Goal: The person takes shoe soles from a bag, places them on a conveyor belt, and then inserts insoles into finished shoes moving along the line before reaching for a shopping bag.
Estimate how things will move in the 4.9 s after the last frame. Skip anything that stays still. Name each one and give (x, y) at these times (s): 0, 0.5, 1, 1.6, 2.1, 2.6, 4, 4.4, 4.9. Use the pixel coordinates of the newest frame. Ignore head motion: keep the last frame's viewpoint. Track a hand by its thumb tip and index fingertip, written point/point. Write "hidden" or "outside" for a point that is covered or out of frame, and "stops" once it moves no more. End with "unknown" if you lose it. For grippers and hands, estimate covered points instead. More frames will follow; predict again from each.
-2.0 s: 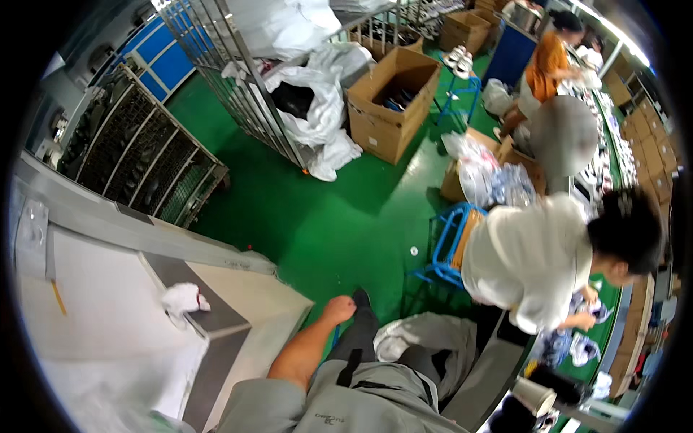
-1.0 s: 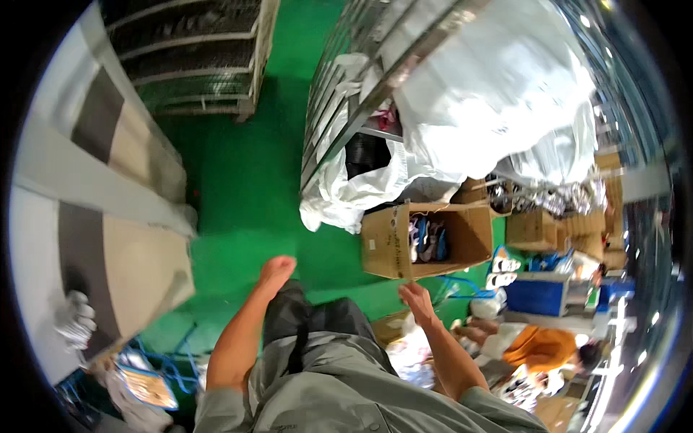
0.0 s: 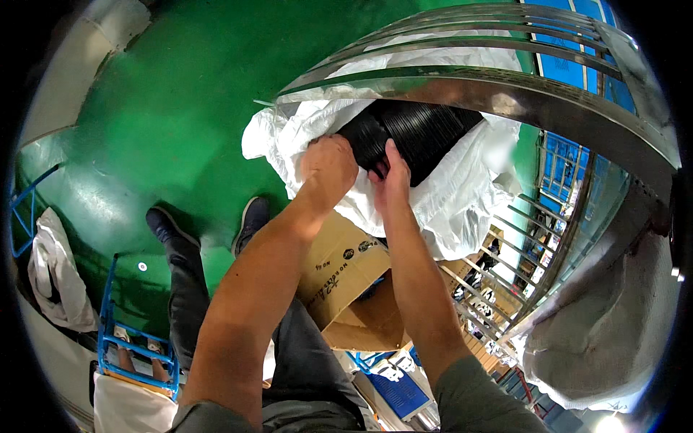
large stack of black perforated insoles: (417, 132) (417, 132) (417, 132) (406, 131) (394, 139) (389, 139) (389, 300) hidden hidden
left hand: (348, 151)/(337, 148) (355, 147)/(345, 138) (355, 157)/(335, 137) (358, 135)/(307, 147) (362, 138)/(318, 137) (366, 146)/(351, 151) (283, 262)/(305, 236) unknown
right hand: (389, 143)/(388, 150) (355, 195)/(381, 176) (407, 176)/(424, 166) (407, 157)/(411, 141) (406, 163)/(424, 146) (407, 143)/(410, 148) (365, 312)/(434, 267) unknown

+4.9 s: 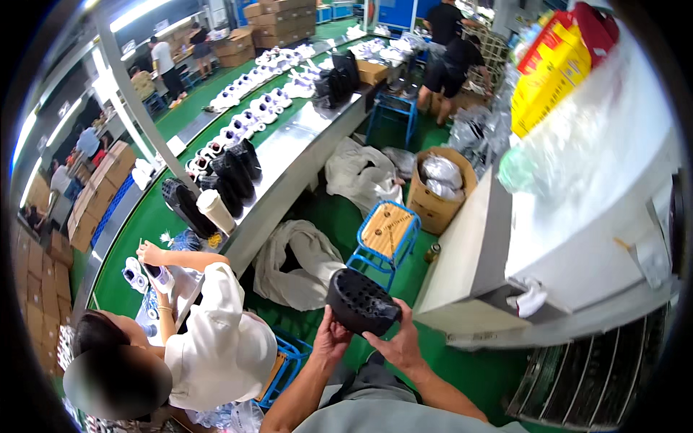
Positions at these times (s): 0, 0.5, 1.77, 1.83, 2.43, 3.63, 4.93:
large stack of black perforated insoles: (363, 302) (322, 236) (349, 53) (348, 52) (337, 62) (331, 64) hidden
small stack of black perforated insoles: hidden hidden (300, 150) (300, 148) (298, 141) (324, 128) (319, 197)
left hand: (324, 306)/(343, 300) (293, 255)/(310, 245) (279, 145)/(292, 144) (279, 144)/(292, 143) (279, 135)/(291, 136) (306, 122)/(315, 126) (391, 254)/(394, 266)
right hand: (365, 336)/(394, 300) (332, 262)/(351, 222) (355, 75)/(368, 63) (354, 70)/(367, 58) (345, 76)/(355, 64) (331, 106)/(333, 112) (322, 196)/(315, 199)

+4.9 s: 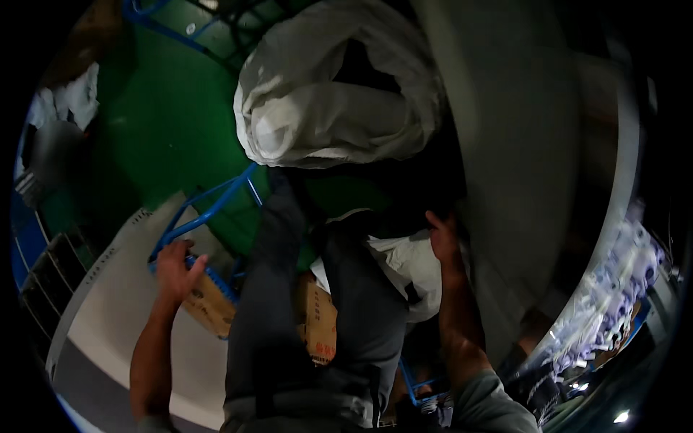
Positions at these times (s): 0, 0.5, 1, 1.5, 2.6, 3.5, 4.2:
small stack of black perforated insoles: (433, 206) (421, 180) (422, 171) hidden hidden hidden hidden
white woven sack: hidden hidden hidden (46, 133) (46, 133) (40, 133) (33, 145)
left hand: (203, 259)/(190, 246) (185, 269)/(173, 268) (206, 260)/(193, 254) (233, 235)/(226, 228) (93, 200)/(102, 200) (44, 126)/(47, 125) (48, 141)/(48, 144)
right hand: (427, 215)/(437, 195) (426, 171)/(434, 162) (430, 171)/(435, 167) (265, 185)/(273, 168) (64, 83)/(69, 76) (37, 142)/(35, 153) (34, 147)/(33, 165)

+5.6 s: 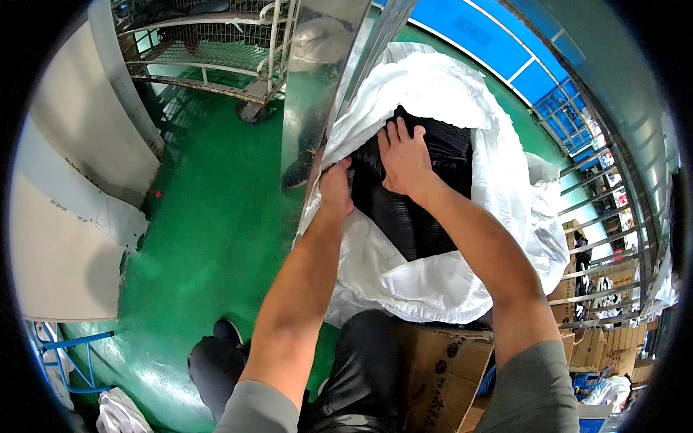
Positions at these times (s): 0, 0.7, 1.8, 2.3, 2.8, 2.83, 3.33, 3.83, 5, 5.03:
stack of black perforated insoles: (370, 173) (383, 177) (398, 196) (340, 389) hidden hidden hidden hidden hidden hidden
left hand: (346, 161)/(345, 163) (360, 159)/(357, 153) (384, 227)/(351, 179) (289, 414)/(289, 349) unknown
right hand: (390, 177)/(386, 130) (410, 192)/(401, 145) (435, 222)/(414, 170) (399, 429)/(374, 338) unknown

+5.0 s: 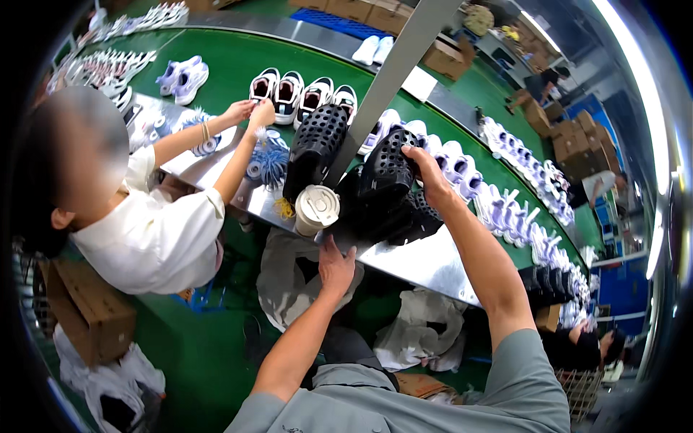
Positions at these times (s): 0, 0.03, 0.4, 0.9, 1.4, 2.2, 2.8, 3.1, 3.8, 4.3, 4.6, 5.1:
stack of black perforated insoles: (381, 182) (377, 181) (366, 188) (371, 189) (371, 189) (371, 189) (371, 189) (371, 189) (371, 189) hidden hidden hidden
left hand: (353, 250)/(330, 235) (352, 245)/(328, 231) (359, 228)/(333, 206) (359, 251)/(342, 236) (293, 345)/(284, 335) (281, 390)/(286, 391) (271, 373)/(272, 373) (276, 357)/(276, 358) (261, 377)/(263, 376) (240, 383)/(244, 382) (213, 381)/(218, 380) (155, 386)/(155, 382)
right hand: (404, 147)/(400, 154) (401, 147)/(395, 155) (386, 157)/(383, 161) (459, 248)/(459, 242) (397, 361)/(398, 360) (323, 318)/(323, 319) (375, 330)/(375, 332) (401, 356)/(399, 356) (387, 314)/(391, 314) (240, 309)/(242, 308) (161, 329)/(159, 322) (105, 387)/(102, 384)

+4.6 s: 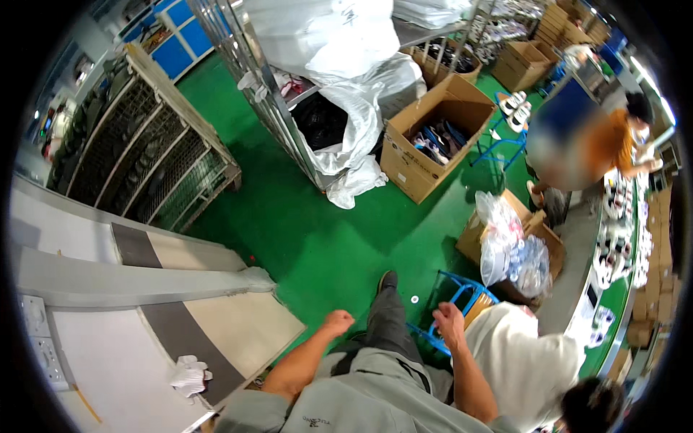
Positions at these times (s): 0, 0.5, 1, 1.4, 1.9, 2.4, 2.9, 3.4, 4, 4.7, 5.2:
stack of black perforated insoles: hidden hidden hidden (341, 127) (338, 129) (338, 128) (338, 130) (340, 124) (336, 130) (333, 219) (344, 387)
left hand: (353, 318)/(351, 319) (359, 233)/(363, 235) (350, 144)/(340, 146) (339, 155)/(339, 160) (313, 142)/(317, 142) (315, 134)/(309, 137) (327, 137)/(317, 136) (320, 139)/(313, 138) (332, 127)/(331, 131) (351, 223)/(333, 227) (348, 395)/(341, 393)
right hand: (436, 312)/(440, 305) (367, 142)/(369, 136) (341, 118)/(333, 111) (344, 117)/(338, 111) (328, 120)/(318, 110) (322, 112)/(318, 106) (322, 127)/(317, 124) (318, 128)/(312, 126) (336, 121)/(332, 115) (341, 202)/(333, 217) (359, 370)/(320, 386)

